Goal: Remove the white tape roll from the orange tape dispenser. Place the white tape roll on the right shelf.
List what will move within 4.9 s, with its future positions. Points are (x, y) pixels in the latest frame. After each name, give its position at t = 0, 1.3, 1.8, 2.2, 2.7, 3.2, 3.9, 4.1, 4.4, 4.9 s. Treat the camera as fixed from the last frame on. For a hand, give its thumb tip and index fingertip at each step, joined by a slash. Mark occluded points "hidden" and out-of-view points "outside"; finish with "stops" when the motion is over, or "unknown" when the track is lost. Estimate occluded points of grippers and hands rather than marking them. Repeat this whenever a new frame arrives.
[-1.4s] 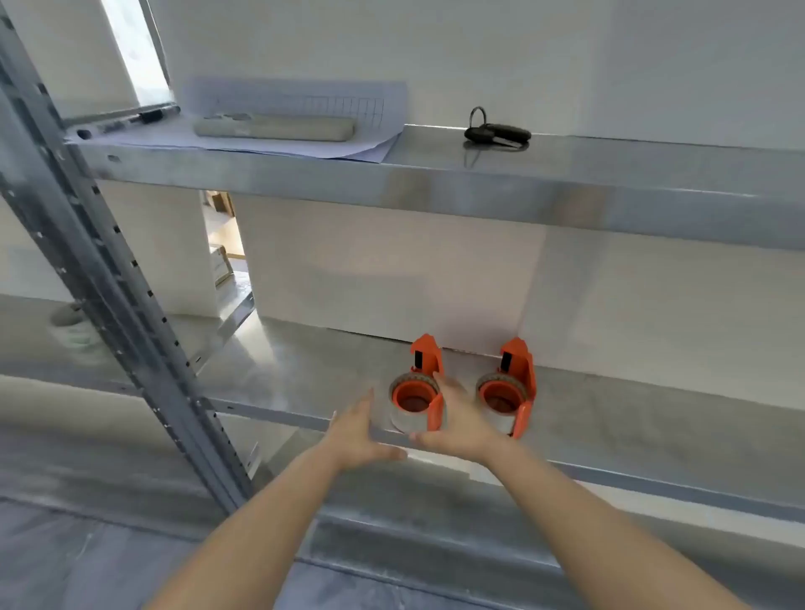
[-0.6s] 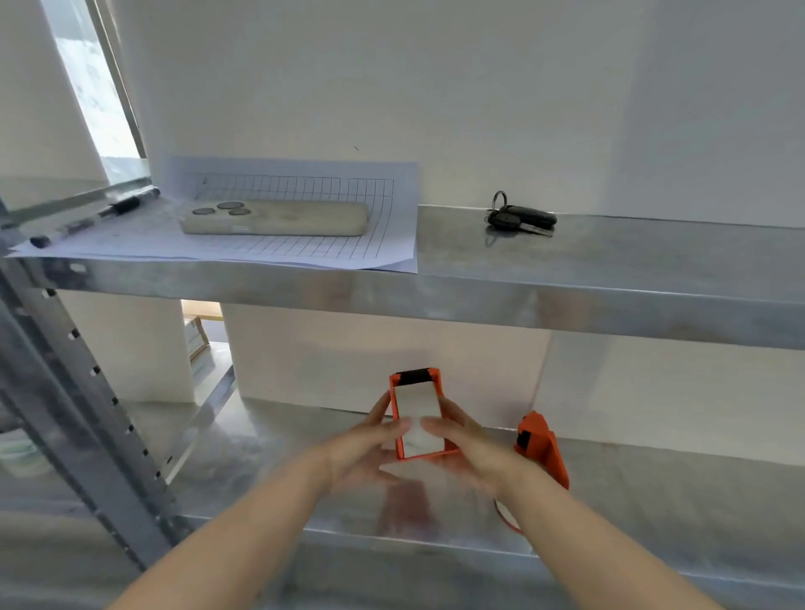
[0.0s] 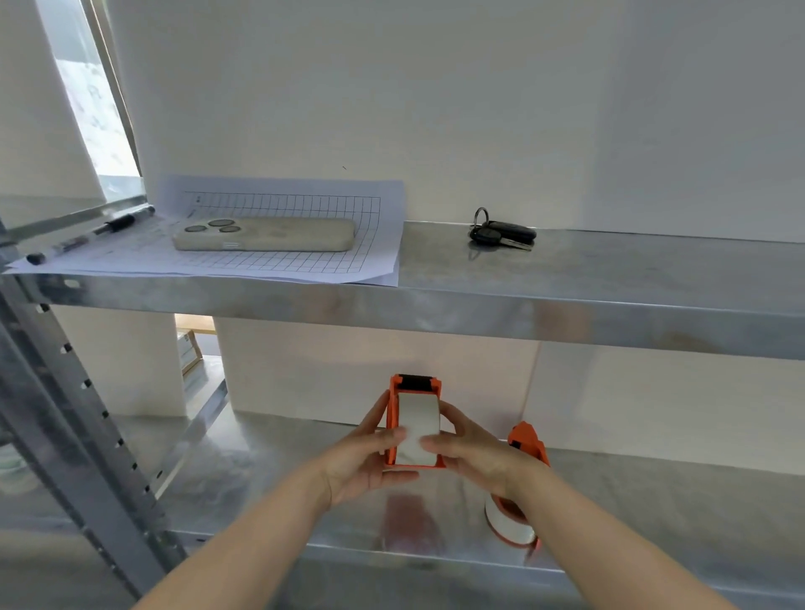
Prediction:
orange tape dispenser: (414, 419) (398, 451) (385, 446) (393, 457) (402, 470) (410, 492) (410, 507) stops
white tape roll: (416, 428) (426, 459) (448, 438) (476, 454) (472, 459) (455, 461) (456, 460) (462, 426) (501, 419) (740, 475)
left hand: (417, 443)/(406, 394) (369, 411)/(400, 430) (380, 416)/(402, 424) unknown
right hand: (418, 450)/(413, 407) (422, 477)/(425, 423) (448, 458)/(442, 402) (488, 425)/(445, 433) (484, 432)/(441, 439) (465, 432)/(429, 449) (441, 436)/(460, 435) (439, 444)/(465, 394) (483, 452)/(529, 363) (710, 505)/(748, 447)

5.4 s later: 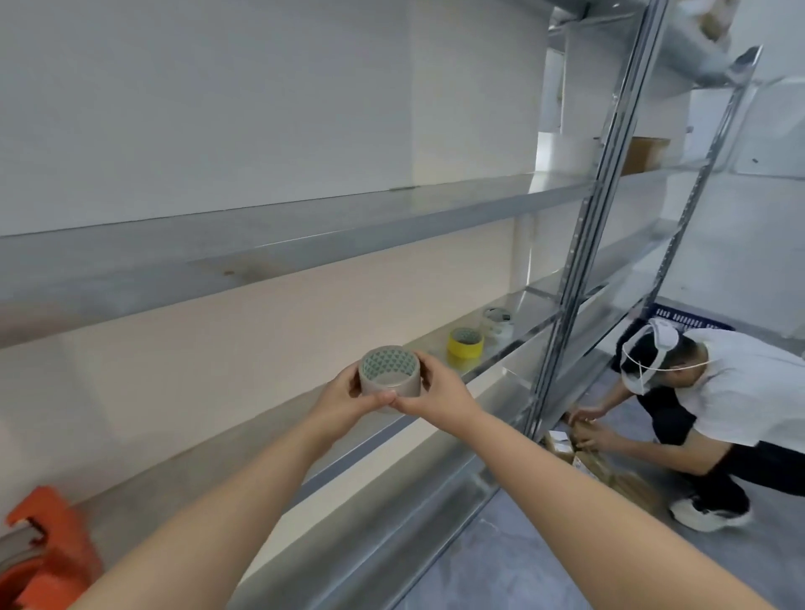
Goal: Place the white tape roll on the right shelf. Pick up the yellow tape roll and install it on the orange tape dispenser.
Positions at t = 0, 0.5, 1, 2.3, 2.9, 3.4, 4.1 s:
white tape roll: (390, 375) (431, 353) (430, 358) (434, 352) hidden hidden hidden
yellow tape roll: (465, 343) (465, 343) (465, 343) (465, 328) (360, 359) outside outside
left hand: (396, 395)/(389, 363) (442, 370)/(419, 348) (446, 373)/(418, 354) (479, 338)/(450, 318) (392, 372)/(336, 346) outside outside
right hand: (385, 398)/(399, 359) (434, 373)/(435, 346) (441, 371)/(432, 351) (477, 337)/(471, 318) (390, 381)/(356, 340) outside/(1, 604) outside

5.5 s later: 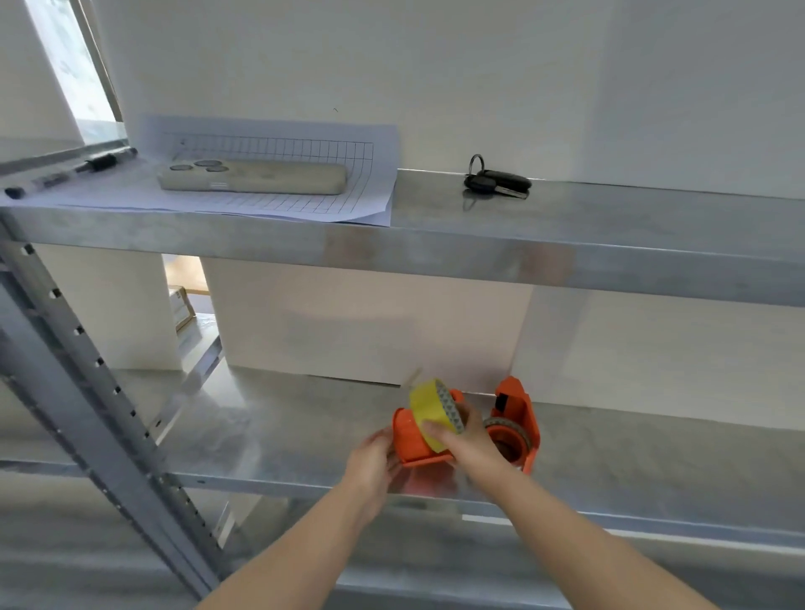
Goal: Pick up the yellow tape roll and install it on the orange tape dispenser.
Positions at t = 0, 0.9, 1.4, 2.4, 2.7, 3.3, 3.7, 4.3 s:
orange tape dispenser: (415, 440) (422, 396) (447, 382) (414, 375) (418, 376) (429, 382) (437, 389) (424, 401)
yellow tape roll: (436, 414) (447, 383) (429, 379) (423, 382) (411, 379) (414, 394) (395, 388) (403, 422)
left hand: (396, 435)/(409, 431) (416, 375)/(423, 382) (444, 374)/(439, 374) (448, 419)/(418, 371) (442, 405)/(420, 369) (450, 424)/(427, 387) (429, 420)/(407, 381) (397, 422)/(392, 407)
right hand: (417, 424)/(445, 402) (428, 407)/(456, 370) (411, 427)/(429, 358) (433, 304)/(428, 290) (431, 299)/(428, 292) (455, 308)/(444, 296) (455, 325)/(437, 316) (437, 360)/(452, 353)

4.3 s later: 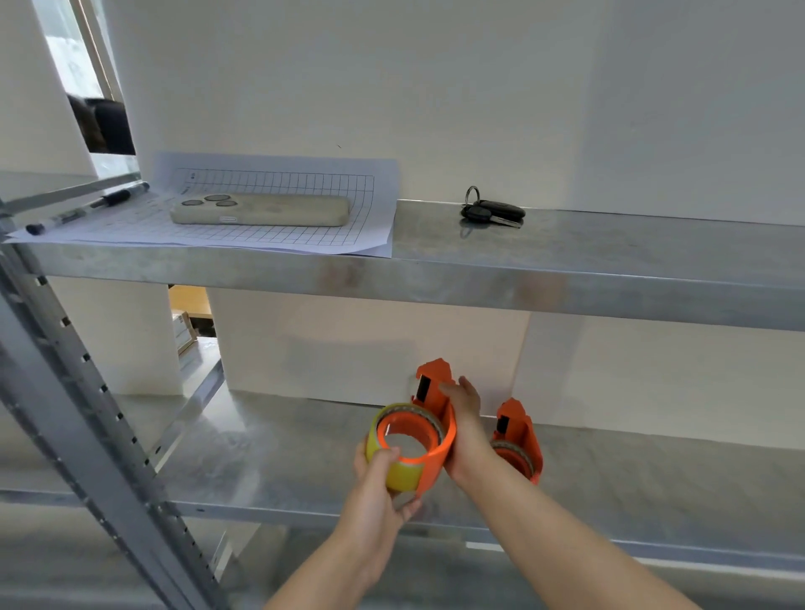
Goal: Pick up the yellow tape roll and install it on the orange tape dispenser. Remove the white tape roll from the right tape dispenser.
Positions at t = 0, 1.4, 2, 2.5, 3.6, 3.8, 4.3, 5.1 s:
orange tape dispenser: (425, 425) (411, 450) stops
orange tape dispenser: (517, 443) (517, 443) (517, 443) (517, 443) (536, 465) (539, 460) (514, 484) (510, 462)
white tape roll: (511, 460) (511, 460) (511, 460) (511, 460) (521, 470) (529, 470) (536, 454) (586, 463)
yellow tape roll: (405, 447) (400, 470) stops
left hand: (398, 447)/(393, 431) (396, 470)/(381, 469) (406, 445)/(384, 445) (514, 485)/(509, 454) (516, 501)/(491, 450) (529, 505)/(501, 449) (526, 516)/(493, 445) (515, 499)/(503, 463)
right hand: (438, 383)/(453, 376) (419, 447)/(441, 430) (442, 429)/(465, 412) (543, 452)/(557, 429) (561, 481)/(550, 460) (534, 490)/(534, 431) (510, 471)/(517, 425) (586, 448)/(551, 458)

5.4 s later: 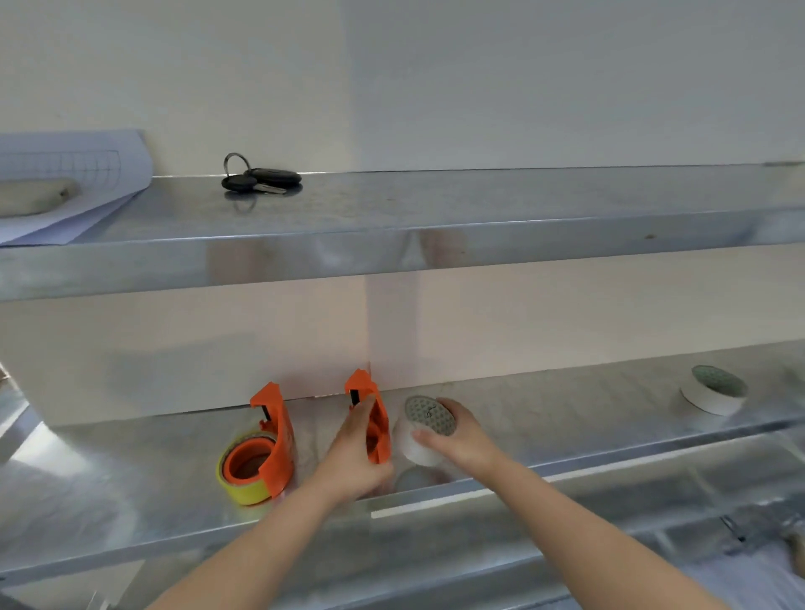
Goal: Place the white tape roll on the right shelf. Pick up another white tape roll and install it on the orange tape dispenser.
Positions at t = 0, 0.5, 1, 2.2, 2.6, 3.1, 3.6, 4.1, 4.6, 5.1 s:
white tape roll: (425, 430) (575, 402) outside outside outside outside outside hidden hidden hidden
whitish tape roll with printed label: outside outside outside outside outside outside (692, 354) (510, 454) (380, 441) (341, 417)
left hand: (400, 459)/(380, 399) (588, 440)/(566, 388) outside outside/(749, 356) outside outside (739, 381)/(676, 350) (570, 508)/(504, 451) (405, 493)/(355, 427) (349, 480)/(333, 453)
right hand: (410, 433)/(430, 403) (562, 427)/(585, 395) outside outside/(796, 369) outside outside (757, 377)/(754, 341) (576, 517)/(523, 410) (404, 501)/(372, 414) (336, 456)/(337, 393)

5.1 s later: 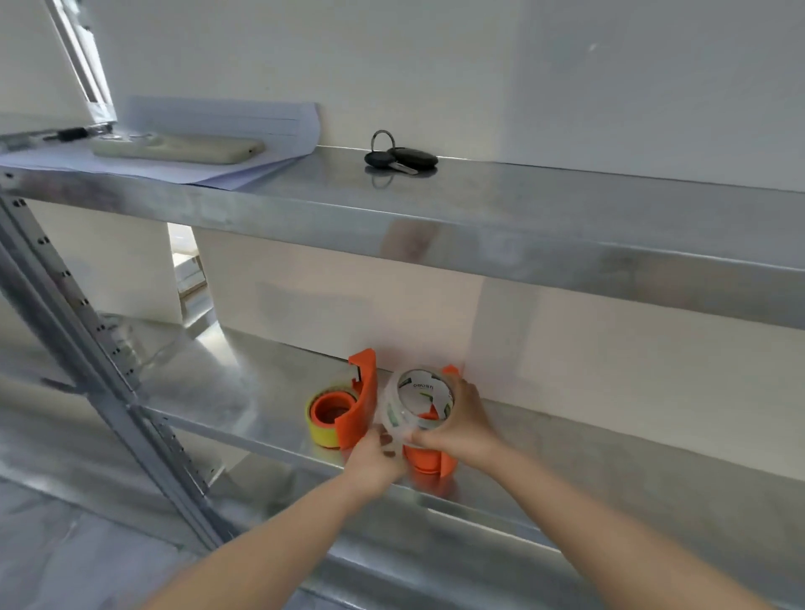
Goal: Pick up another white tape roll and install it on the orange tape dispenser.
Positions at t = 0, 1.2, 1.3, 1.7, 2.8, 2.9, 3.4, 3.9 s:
orange tape dispenser: (433, 447) (452, 426) (453, 428) (447, 448) (432, 449) (431, 448) (438, 444) (439, 449)
whitish tape roll with printed label: (419, 404) (480, 407) (473, 407) (446, 412) (433, 440) (432, 439) (433, 440) (421, 438)
left hand: (407, 466)/(402, 433) (440, 391)/(448, 391) (437, 385)/(446, 387) (430, 398)/(449, 393) (443, 458)/(442, 425) (446, 448)/(439, 422) (440, 464)/(434, 430) (432, 463)/(426, 435)
right hand: (399, 438)/(421, 380) (460, 419)/(474, 410) (455, 423)/(470, 410) (428, 433)/(447, 414) (435, 433)/(434, 437) (439, 422)/(437, 428) (478, 353)/(476, 357) (490, 389)/(486, 389)

